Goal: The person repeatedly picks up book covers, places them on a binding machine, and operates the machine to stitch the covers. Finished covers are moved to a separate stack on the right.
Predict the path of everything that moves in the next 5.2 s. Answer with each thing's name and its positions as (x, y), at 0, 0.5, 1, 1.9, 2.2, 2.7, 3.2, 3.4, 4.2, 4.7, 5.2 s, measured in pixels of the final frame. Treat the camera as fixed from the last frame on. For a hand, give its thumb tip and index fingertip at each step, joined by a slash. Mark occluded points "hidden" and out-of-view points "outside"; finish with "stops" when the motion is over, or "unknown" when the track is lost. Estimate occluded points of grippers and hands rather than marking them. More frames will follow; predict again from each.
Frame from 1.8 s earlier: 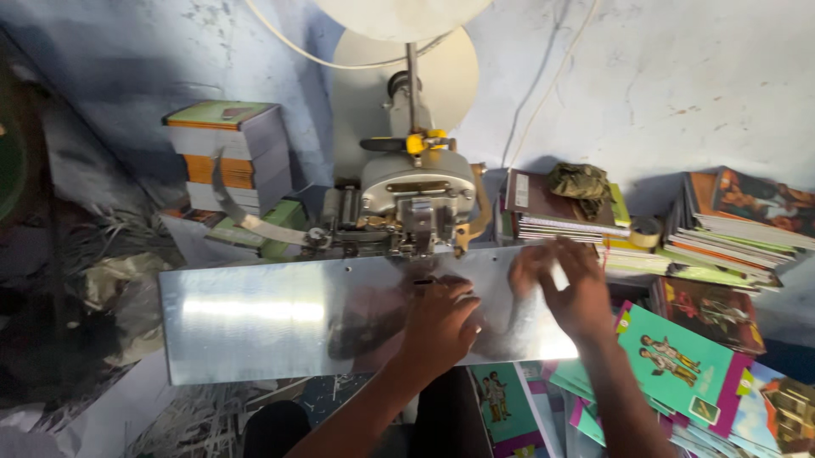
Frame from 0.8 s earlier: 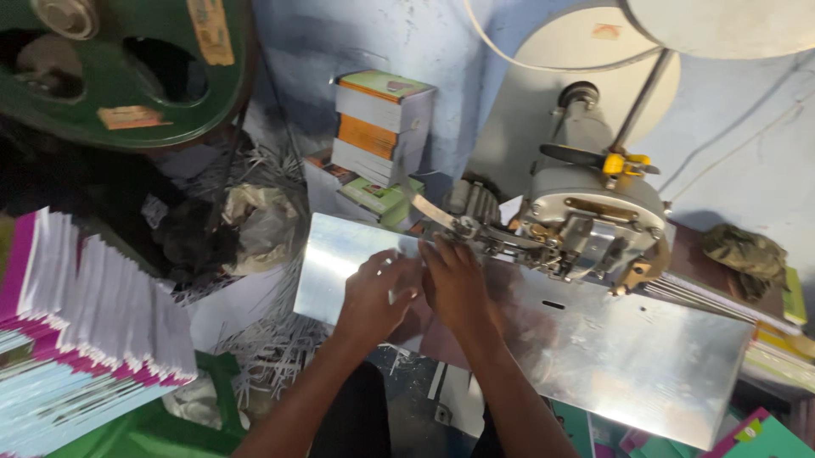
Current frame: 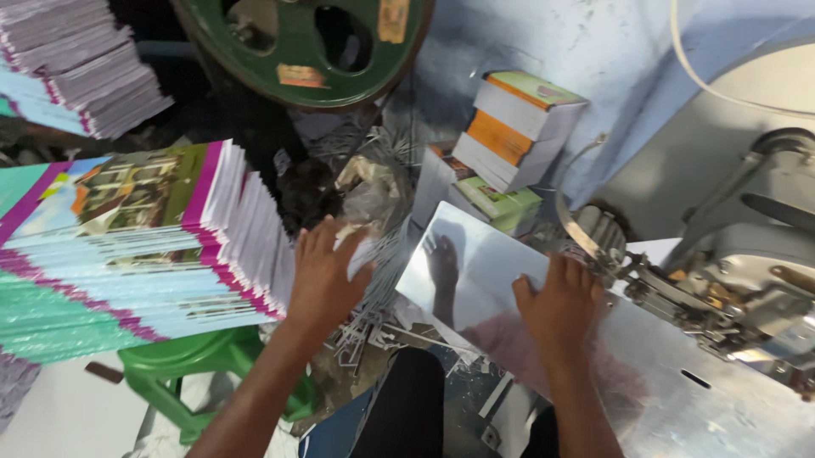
long teal and blue booklet with purple stripes: (64, 198) (64, 198) (16, 198) (33, 207) (51, 208) (114, 218) (159, 233) (199, 229) (240, 227) (245, 237) (334, 260)
left hand: (370, 266)/(365, 229) (235, 246)/(207, 197) (221, 228)/(187, 197) (215, 232)/(205, 210) (233, 240)/(227, 221) (309, 264)/(303, 242) (356, 286)/(339, 261) (317, 233)/(309, 218) (329, 200)/(321, 185) (342, 202)/(328, 185) (350, 192)/(331, 193)
right hand: (522, 276)/(552, 255) (522, 274)/(549, 252) (518, 272)/(545, 250) (518, 276)/(544, 253) (509, 272)/(531, 247) (345, 222)/(343, 226) (363, 247)/(362, 233) (391, 257)/(391, 235) (414, 277)/(423, 247) (421, 301)/(415, 294) (505, 358)/(496, 350)

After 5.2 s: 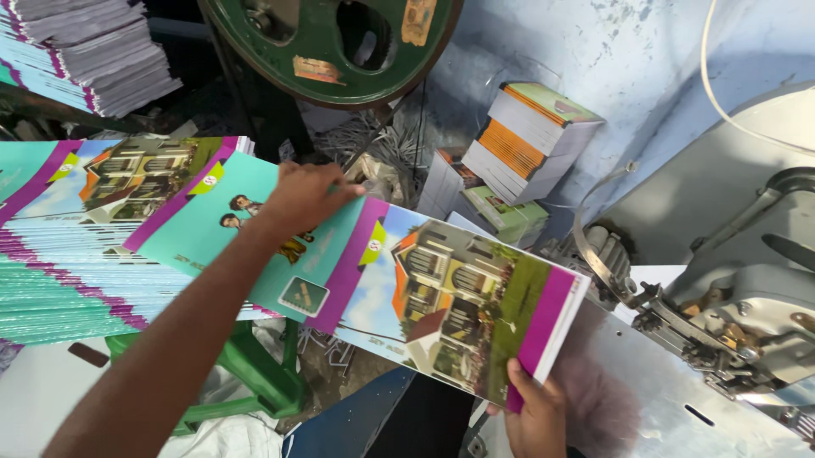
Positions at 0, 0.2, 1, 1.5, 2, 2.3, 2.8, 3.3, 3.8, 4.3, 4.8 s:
long teal and blue booklet with purple stripes: (350, 265) (373, 269) (388, 255) (386, 261) (380, 259) (378, 236) (377, 209) (376, 220) (389, 209) (426, 257) (478, 291)
left hand: (360, 193)/(340, 192) (329, 171)/(302, 173) (214, 138)/(229, 138) (239, 157)/(239, 142) (239, 151)/(236, 139) (232, 139)/(227, 125) (238, 110)/(233, 97) (253, 125)/(248, 115) (275, 106)/(270, 97) (336, 151)/(334, 145) (399, 186)/(396, 180)
right hand: (508, 371)/(499, 362) (537, 372)/(527, 357) (547, 378)/(542, 367) (591, 374)/(550, 358) (552, 399)/(540, 373) (543, 375)/(530, 352) (526, 336)/(519, 309) (530, 311)/(521, 291) (548, 277)/(534, 267) (578, 329)/(593, 349) (645, 370)/(652, 410)

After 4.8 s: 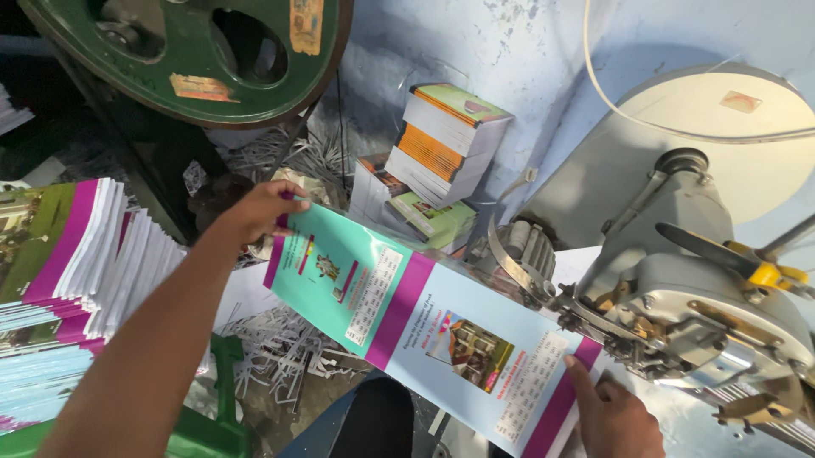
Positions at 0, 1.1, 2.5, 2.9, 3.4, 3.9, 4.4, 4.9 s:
long teal and blue booklet with purple stripes: (401, 309) (451, 329) (448, 331) (448, 329) (462, 339) (488, 353) (504, 360) (510, 363)
left hand: (305, 206)/(302, 199) (355, 218)/(351, 209) (351, 217)/(347, 208) (350, 218)/(346, 210) (363, 227)/(359, 217) (386, 241)/(383, 225) (400, 248)/(396, 230) (404, 250)/(401, 231)
right hand: (568, 364)/(581, 400) (629, 388)/(659, 356) (624, 389)/(651, 357) (624, 391)/(653, 360) (645, 392)/(675, 365) (642, 392)/(667, 366) (660, 399)/(682, 384) (667, 399)/(692, 382)

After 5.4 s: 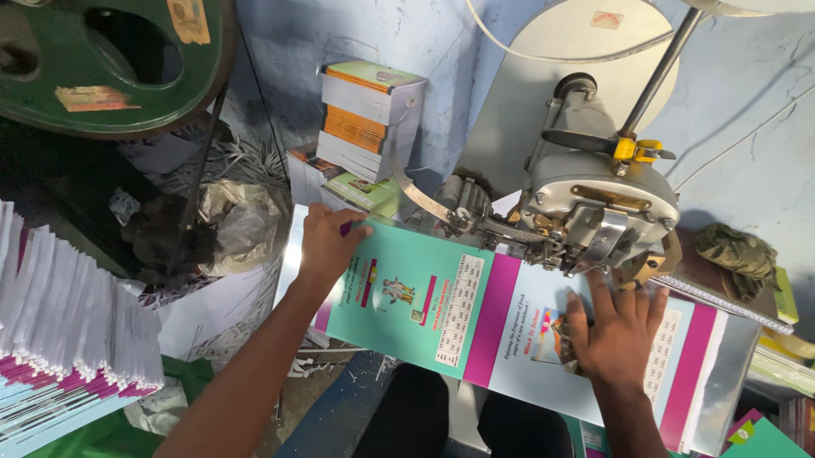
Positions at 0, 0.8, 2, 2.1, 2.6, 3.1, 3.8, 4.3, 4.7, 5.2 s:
long teal and blue booklet with purple stripes: (493, 319) (511, 323) (587, 343) (587, 343) (599, 347) (636, 359) (646, 362) (690, 371) (714, 373) (720, 371)
left hand: (369, 231)/(363, 215) (386, 238)/(379, 219) (429, 261)/(430, 243) (430, 261)/(431, 243) (441, 266)/(443, 247) (472, 281)/(478, 260) (483, 283)/(487, 261) (512, 297)/(519, 270) (525, 320)/(532, 280) (527, 325)/(533, 285)
right hand: (571, 303)/(592, 270) (591, 307)/(614, 275) (613, 311)/(633, 286) (614, 310)/(635, 285) (596, 309)/(629, 290) (584, 313)/(610, 277) (598, 312)/(627, 286) (580, 310)/(599, 272) (600, 316)/(620, 283) (604, 318)/(629, 291)

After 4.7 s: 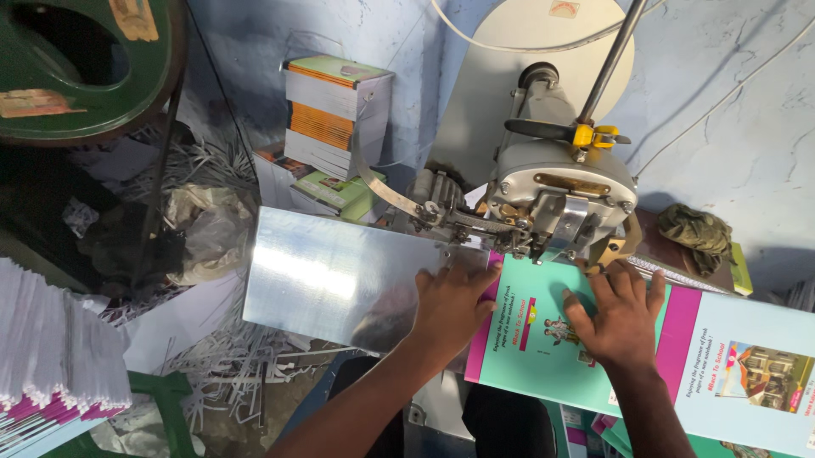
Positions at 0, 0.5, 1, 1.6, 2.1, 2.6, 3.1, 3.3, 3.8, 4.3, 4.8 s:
long teal and blue booklet with purple stripes: (675, 350) (681, 347) (683, 350) (714, 365) (719, 390) (753, 442) outside outside outside outside outside
left hand: (494, 309)/(499, 269) (496, 313)/(501, 273) (500, 313)/(504, 272) (529, 320)/(539, 279) (536, 309)/(550, 273) (572, 336)/(585, 291) (621, 384)/(650, 345) (626, 392)/(652, 344) (624, 395)/(650, 343) (628, 399)/(651, 343) (636, 401)/(660, 351)
right hand: (567, 300)/(586, 266) (572, 302)/(595, 273) (577, 297)/(603, 269) (692, 349)/(669, 273) (730, 366)/(734, 335) (787, 436)/(792, 417) outside outside outside outside outside

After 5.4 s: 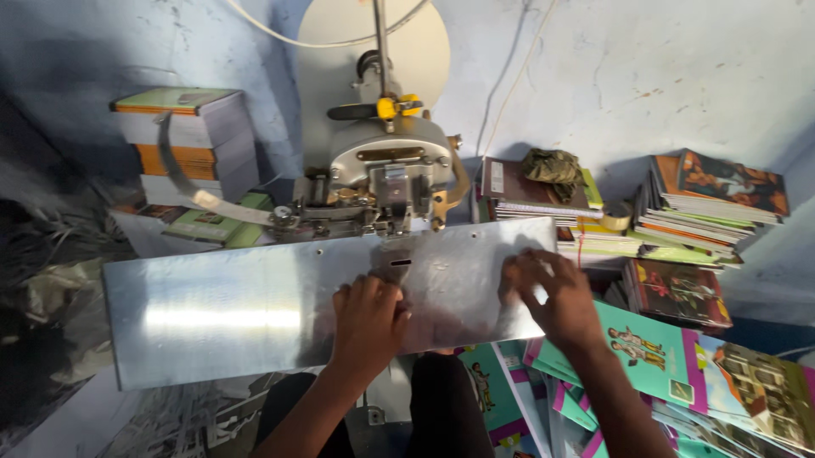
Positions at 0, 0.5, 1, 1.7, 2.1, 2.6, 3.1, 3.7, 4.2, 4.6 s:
left hand: (408, 317)/(399, 297) (322, 318)/(298, 299) (249, 340)/(228, 310) (93, 370)/(51, 351) outside outside outside outside outside outside
right hand: (522, 290)/(519, 262) (399, 304)/(400, 280) (289, 315)/(279, 295) (178, 285)/(193, 262) (176, 292)/(192, 267) (170, 293)/(187, 269) (175, 294)/(191, 270) (180, 295)/(195, 269) (173, 298)/(186, 271) (164, 300)/(181, 269)

